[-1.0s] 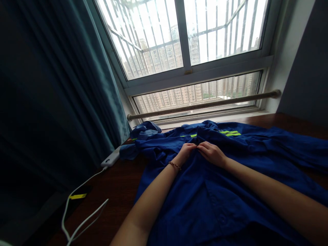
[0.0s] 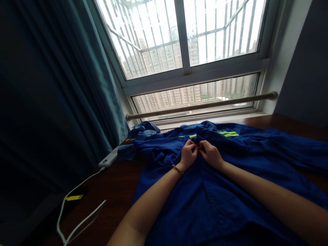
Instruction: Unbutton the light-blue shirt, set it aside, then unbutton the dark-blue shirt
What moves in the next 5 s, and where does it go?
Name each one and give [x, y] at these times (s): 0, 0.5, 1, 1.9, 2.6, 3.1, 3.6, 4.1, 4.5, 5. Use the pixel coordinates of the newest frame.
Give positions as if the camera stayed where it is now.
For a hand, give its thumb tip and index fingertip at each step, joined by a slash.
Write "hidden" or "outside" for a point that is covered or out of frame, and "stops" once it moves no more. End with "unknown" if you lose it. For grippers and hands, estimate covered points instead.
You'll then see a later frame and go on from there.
left hand: [198, 147]/[198, 150] [201, 150]/[204, 151] [198, 153]/[192, 155] [206, 159]/[202, 158] [201, 151]/[199, 152] [201, 152]/[197, 152] [201, 150]/[201, 150] [203, 157]/[203, 160] [199, 153]/[202, 155] [201, 159]/[203, 160]
right hand: [201, 149]/[199, 146] [202, 148]/[199, 147] [211, 134]/[208, 134] [207, 139]/[204, 137] [204, 153]/[200, 150] [203, 157]/[200, 158] [203, 154]/[202, 156] [204, 156]/[196, 148] [203, 154]/[206, 156] [202, 153]/[207, 157]

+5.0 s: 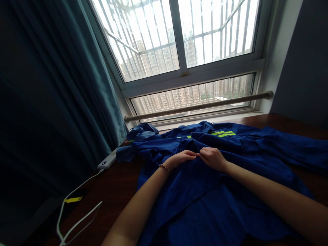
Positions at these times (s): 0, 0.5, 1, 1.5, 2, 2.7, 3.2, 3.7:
left hand: [197, 159]/[199, 160] [178, 140]/[176, 143] [210, 160]/[211, 159] [198, 148]/[196, 146] [196, 150]/[196, 151] [199, 149]/[203, 150] [199, 177]/[201, 169] [183, 174]/[186, 147]
right hand: [198, 154]/[204, 157] [217, 127]/[220, 135] [216, 128]/[217, 134] [206, 140]/[203, 140] [201, 153]/[198, 154] [202, 149]/[202, 149] [221, 125]/[218, 130] [227, 132]/[238, 125]

